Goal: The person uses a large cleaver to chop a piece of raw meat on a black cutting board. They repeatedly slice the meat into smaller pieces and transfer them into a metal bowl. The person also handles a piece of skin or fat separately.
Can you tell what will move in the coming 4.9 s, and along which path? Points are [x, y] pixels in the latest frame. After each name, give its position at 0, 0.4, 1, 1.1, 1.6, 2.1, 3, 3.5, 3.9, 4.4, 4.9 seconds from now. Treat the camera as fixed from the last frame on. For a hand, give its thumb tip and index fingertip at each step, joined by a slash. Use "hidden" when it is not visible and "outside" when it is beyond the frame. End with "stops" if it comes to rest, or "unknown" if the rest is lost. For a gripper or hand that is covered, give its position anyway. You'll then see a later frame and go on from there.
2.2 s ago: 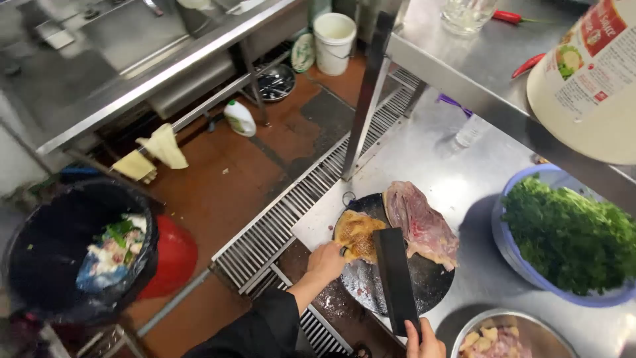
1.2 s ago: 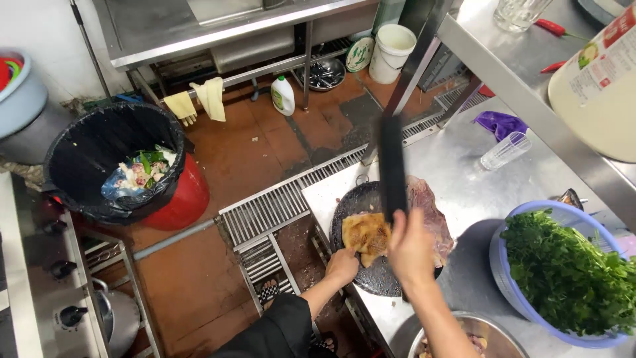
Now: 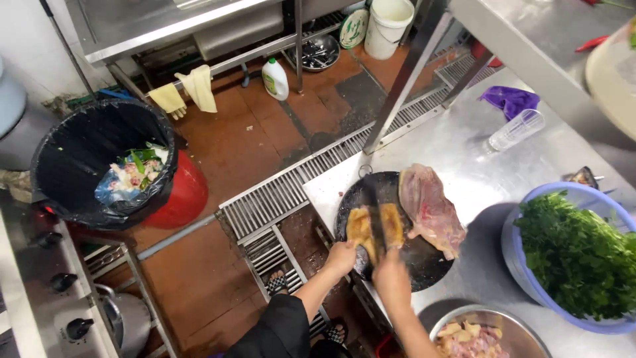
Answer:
large dark cleaver: [376, 221] [371, 204] [376, 223] [373, 215] [407, 215] [374, 234] [376, 221] [409, 265] [436, 295] [377, 262] [368, 237]
yellow-skinned poultry leg: [362, 231] [357, 224] [355, 228] [358, 231] [365, 239] [358, 243] [354, 243] [392, 183] [380, 197] stops
small strip of yellow skin and fat: hidden hidden hidden hidden hidden hidden hidden [381, 231] [383, 235] [356, 252] [354, 250]
left hand: [352, 247]/[358, 249] [347, 237]/[353, 253] [347, 238]/[353, 258] [351, 243]/[350, 265] [340, 252]/[341, 254] [334, 250]/[339, 249] [328, 250]/[334, 246] [371, 201]/[374, 202] [373, 240]/[381, 229] [353, 259]/[352, 255] [351, 254]/[347, 253]
right hand: [381, 256]/[387, 257] [381, 237]/[390, 233] [385, 265]/[389, 271] [380, 253]/[382, 259] [409, 248]/[412, 251] [380, 274]/[388, 278] [381, 258]/[386, 265] [401, 296]/[403, 299] [421, 312]/[424, 316] [388, 305]/[397, 315] [379, 276]/[389, 278]

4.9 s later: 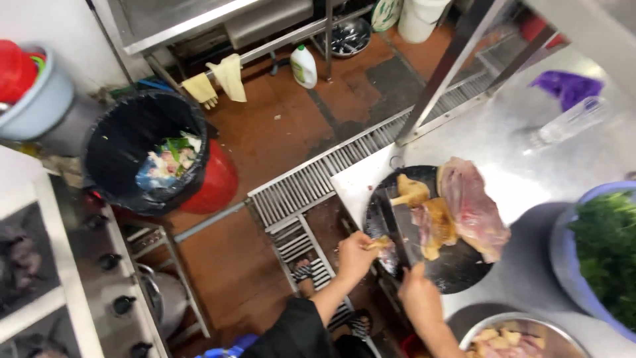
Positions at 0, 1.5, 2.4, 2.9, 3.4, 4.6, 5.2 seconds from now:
large dark cleaver: [395, 232] [392, 269] hidden hidden [466, 328] [400, 219] [399, 217]
yellow-skinned poultry leg: [410, 191] [410, 191] [410, 191] [409, 187] [408, 216] [384, 226] [381, 223]
small strip of yellow skin and fat: [380, 245] [378, 212] hidden hidden hidden hidden hidden
left hand: [375, 248]/[372, 247] [378, 205]/[375, 204] [398, 259]/[399, 261] [408, 225]/[405, 197] [395, 222]/[391, 233] [370, 245]/[368, 250] [365, 229]/[362, 237]
right hand: [405, 272]/[415, 275] [402, 317]/[410, 323] unknown

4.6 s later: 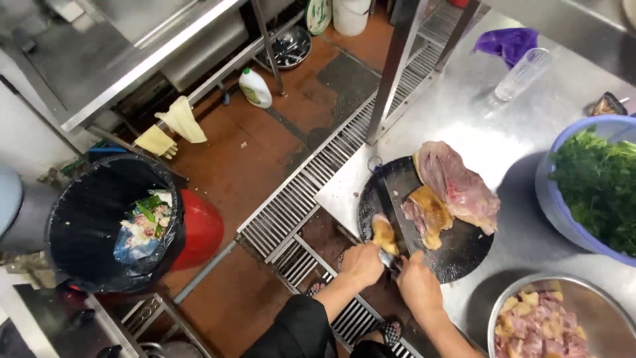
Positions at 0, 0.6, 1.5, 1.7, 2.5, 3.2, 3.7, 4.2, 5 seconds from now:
large dark cleaver: [396, 219] [395, 218] [420, 215] [398, 221] [407, 217] [383, 209] [404, 182] [383, 198] [394, 221]
yellow-skinned poultry leg: [384, 234] [380, 231] [380, 239] [378, 238] [375, 236] [369, 224] [370, 225] [376, 239] [373, 219]
left hand: [376, 255]/[375, 260] [365, 240]/[365, 249] [364, 248]/[364, 261] [366, 252]/[365, 260] [352, 249]/[361, 238] [358, 230]/[355, 227] [356, 233]/[356, 227] [365, 242]/[367, 237] [372, 232]/[368, 251]
right hand: [405, 260]/[413, 265] [406, 258]/[411, 261] [417, 265]/[425, 273] [398, 265]/[405, 268] [414, 254]/[422, 255] [395, 249]/[408, 242] [411, 231]/[419, 243] [389, 239]/[403, 239] [395, 263]/[398, 269]

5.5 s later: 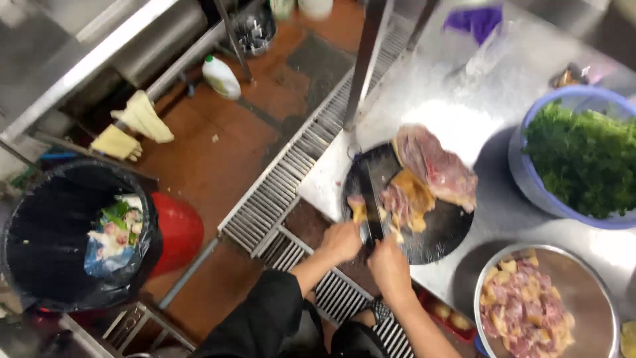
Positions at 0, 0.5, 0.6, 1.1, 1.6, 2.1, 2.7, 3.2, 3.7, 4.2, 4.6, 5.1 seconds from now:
large dark cleaver: [372, 204] [379, 231] [375, 204] [408, 190] [373, 206] [375, 204] [365, 182] [393, 172] [368, 202] [370, 201] [381, 231] [387, 255]
yellow-skinned poultry leg: [358, 209] [359, 205] [365, 217] [366, 211] [369, 218] [369, 215] [363, 218] [369, 213] [359, 217] [358, 210] [345, 228] hidden
left hand: [355, 234]/[358, 238] [346, 233]/[353, 238] [355, 244]/[354, 246] [349, 222]/[343, 220] [351, 217]/[343, 215] [378, 230]/[373, 220] [354, 225]/[352, 225] [356, 227]/[354, 218] [359, 224]/[356, 211] [355, 214]/[357, 212] [357, 229]/[354, 227] [405, 221]/[402, 200]
right hand: [378, 245]/[384, 246] [388, 277]/[397, 278] [382, 251]/[388, 251] [413, 236]/[416, 236] [388, 249]/[393, 252] [386, 246]/[392, 247] [376, 223]/[384, 222] [401, 228]/[408, 233] [382, 246]/[388, 249] [376, 245]/[385, 243] [390, 272]/[399, 270] unknown

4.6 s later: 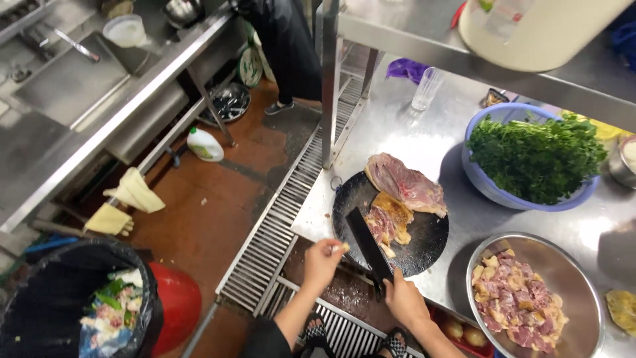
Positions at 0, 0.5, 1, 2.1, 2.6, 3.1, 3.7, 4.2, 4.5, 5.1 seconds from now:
large dark cleaver: [369, 247] [380, 270] [390, 291] hidden hidden [460, 277] [417, 258] [372, 247] [382, 220] [363, 211]
poultry thigh with browned skin: [393, 216] [393, 216] [393, 216] [393, 216] [386, 219] [386, 231] [376, 225] [392, 217] stops
bunch of chopped poultry pieces: [379, 229] [381, 229] [379, 245] hidden hidden hidden hidden hidden hidden hidden
small pink meat piece: hidden hidden hidden hidden hidden hidden hidden [347, 230] [359, 218] [349, 218]
left hand: [346, 246]/[344, 245] [386, 231]/[380, 215] [381, 242]/[381, 237] [431, 240]/[436, 229] [394, 225]/[395, 214] [384, 220]/[389, 205] [361, 226]/[356, 217] [339, 232]/[334, 229] [351, 224]/[349, 222] [353, 218]/[353, 220]

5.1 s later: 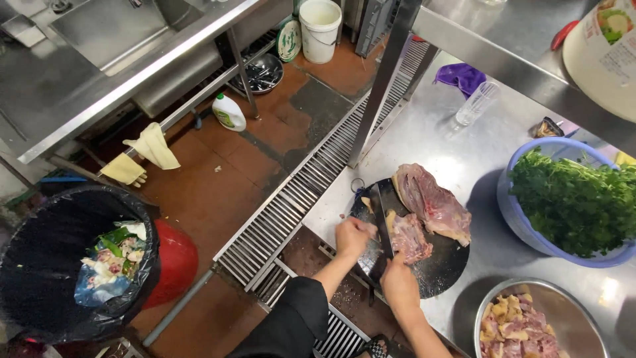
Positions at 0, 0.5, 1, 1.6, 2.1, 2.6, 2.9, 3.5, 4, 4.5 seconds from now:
large dark cleaver: [382, 223] [403, 195] [375, 229] [448, 308] [459, 299] [470, 289] [405, 217] [404, 222] [423, 183] [398, 225]
poultry thigh with browned skin: [409, 237] [409, 237] [409, 237] [409, 237] [409, 237] [411, 238] [395, 235] [403, 236] [398, 232] [393, 241]
small pink meat piece: [368, 230] [374, 236] [369, 243] [386, 238] [490, 292] hidden hidden hidden hidden hidden
left hand: [369, 228]/[370, 230] [334, 238]/[329, 234] [367, 245]/[371, 237] [403, 231]/[386, 213] [490, 317]/[488, 285] [397, 218]/[392, 217] [383, 212]/[374, 211] [387, 225]/[384, 232] [375, 216]/[369, 215] [387, 235]/[376, 245]
right hand: [391, 263]/[395, 265] [406, 248]/[413, 253] [387, 269]/[394, 272] [443, 354]/[455, 356] unknown

